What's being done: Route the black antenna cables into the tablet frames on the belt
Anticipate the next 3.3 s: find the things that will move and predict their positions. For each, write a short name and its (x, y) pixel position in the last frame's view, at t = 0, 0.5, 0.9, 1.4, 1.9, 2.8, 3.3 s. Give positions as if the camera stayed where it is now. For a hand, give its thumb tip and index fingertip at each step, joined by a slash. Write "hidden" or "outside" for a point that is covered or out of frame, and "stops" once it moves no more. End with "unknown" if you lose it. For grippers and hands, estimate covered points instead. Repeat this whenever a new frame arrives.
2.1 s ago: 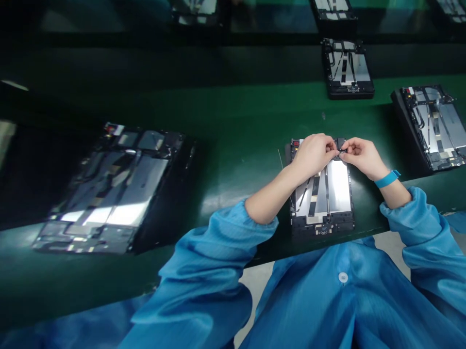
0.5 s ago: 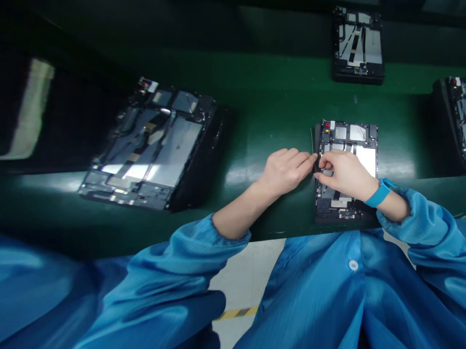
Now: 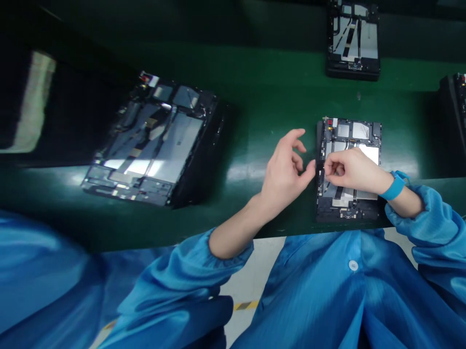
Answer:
left hand: (312, 164)/(310, 140) (321, 184)/(317, 159) (319, 178)/(314, 159) (322, 169)/(314, 158) (318, 161)/(312, 158) (321, 143)/(309, 137) (328, 136)/(316, 137)
right hand: (331, 175)/(327, 178) (324, 159)/(322, 165) (326, 154)/(321, 160) (328, 153)/(320, 159) (327, 144)/(320, 145) (333, 135)/(329, 125) (347, 132)/(342, 123)

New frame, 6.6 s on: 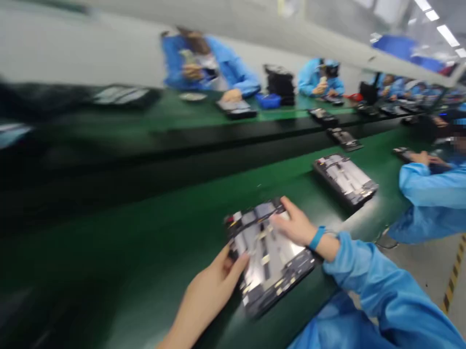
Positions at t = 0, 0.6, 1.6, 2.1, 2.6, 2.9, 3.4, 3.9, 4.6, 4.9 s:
open tablet frame: (268, 254) (276, 262) stops
thin black antenna cable: hidden hidden (275, 239) (269, 247) (271, 244) (272, 242) (274, 231) (286, 226) (288, 224) (290, 224)
right hand: (265, 220)/(274, 200) (255, 217)/(265, 215) (267, 245)/(264, 247) (267, 248)/(264, 251) (271, 246)/(271, 248) (272, 243)/(273, 244) (284, 226)/(280, 230) (289, 225)/(295, 218) (292, 225)/(297, 219) (293, 224)/(299, 218)

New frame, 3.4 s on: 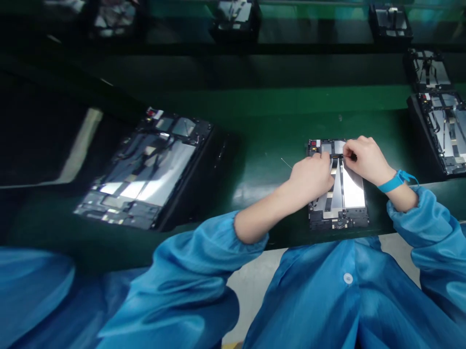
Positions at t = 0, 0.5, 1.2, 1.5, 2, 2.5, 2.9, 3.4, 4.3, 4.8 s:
thin black antenna cable: (341, 157) (353, 159) (354, 157) (356, 158) (356, 153) (353, 152) (354, 151) hidden hidden hidden
left hand: (325, 174)/(323, 164) (337, 167)/(332, 162) (347, 156)/(345, 159) (348, 156)/(346, 159) (355, 155)/(356, 155) (349, 151)/(348, 154) (347, 149)/(348, 150) (297, 178)/(301, 183) (313, 193)/(309, 169) (313, 184)/(307, 168)
right hand: (350, 158)/(346, 159) (355, 159)/(362, 156) (358, 160)/(364, 157) (359, 160)/(366, 157) (358, 152)/(370, 150) (353, 156)/(360, 148) (354, 156)/(359, 149) (316, 181)/(312, 172) (318, 171)/(313, 175) (317, 170)/(311, 174)

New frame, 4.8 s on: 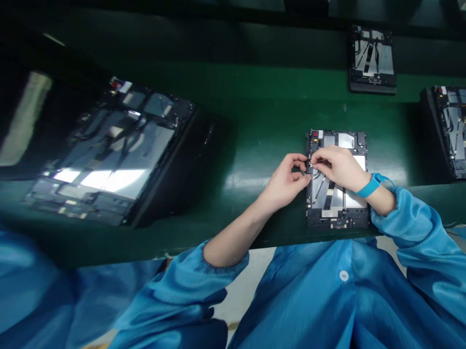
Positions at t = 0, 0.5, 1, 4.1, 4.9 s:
open tablet frame: (373, 58) (373, 58) (373, 58) (346, 132) (335, 177)
left hand: (312, 179)/(306, 162) (308, 171)/(305, 160) (310, 166)/(303, 152) (331, 146)/(324, 155) (318, 180)/(319, 181)
right hand: (317, 164)/(310, 168) (314, 155)/(310, 157) (317, 149)/(312, 150) (431, 166)/(411, 179) (345, 126)/(354, 127)

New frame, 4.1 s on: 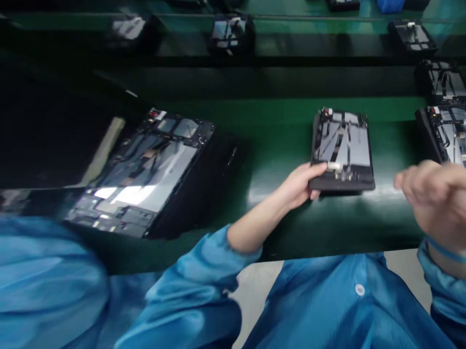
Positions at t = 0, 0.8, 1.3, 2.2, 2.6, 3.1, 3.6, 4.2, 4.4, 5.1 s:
open tablet frame: (343, 148) (337, 192) (335, 196) stops
thin black antenna cable: hidden hidden hidden hidden (330, 165) (331, 178) (331, 178) (333, 177) (332, 178) (343, 171)
left hand: (332, 162)/(326, 171) (322, 196)/(323, 197) (307, 188)/(304, 189) (309, 187)/(305, 189) (304, 178)/(301, 163) (311, 177)/(311, 174) (310, 176)/(309, 174) (312, 168)/(311, 173) (311, 166)/(309, 173) (326, 184)/(329, 179)
right hand: (422, 177)/(408, 190) (346, 143)/(355, 144) (333, 147)/(335, 148) (321, 151)/(327, 154) (331, 158)/(328, 161) (333, 177)/(330, 178) (331, 178)/(327, 178) (334, 179)/(329, 177) (335, 179)/(330, 177) (352, 174)/(347, 174)

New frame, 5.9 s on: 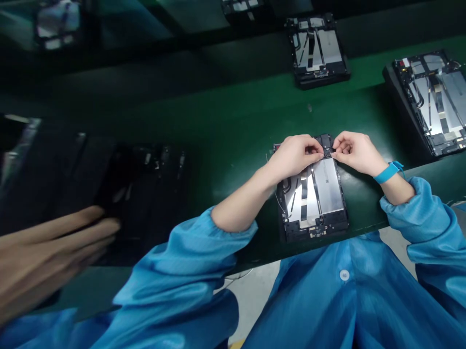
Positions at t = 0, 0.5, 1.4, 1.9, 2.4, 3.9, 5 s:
left hand: (321, 156)/(321, 158) (325, 155)/(327, 156) (321, 150)/(323, 154) (306, 145)/(306, 142) (272, 177)/(277, 180) (284, 196)/(273, 189) (283, 184)/(271, 177)
right hand: (334, 155)/(334, 151) (333, 154)/(337, 149) (326, 154)/(331, 144) (330, 152)/(335, 144) (282, 191)/(280, 187) (283, 174)/(278, 183) (282, 165)/(276, 170)

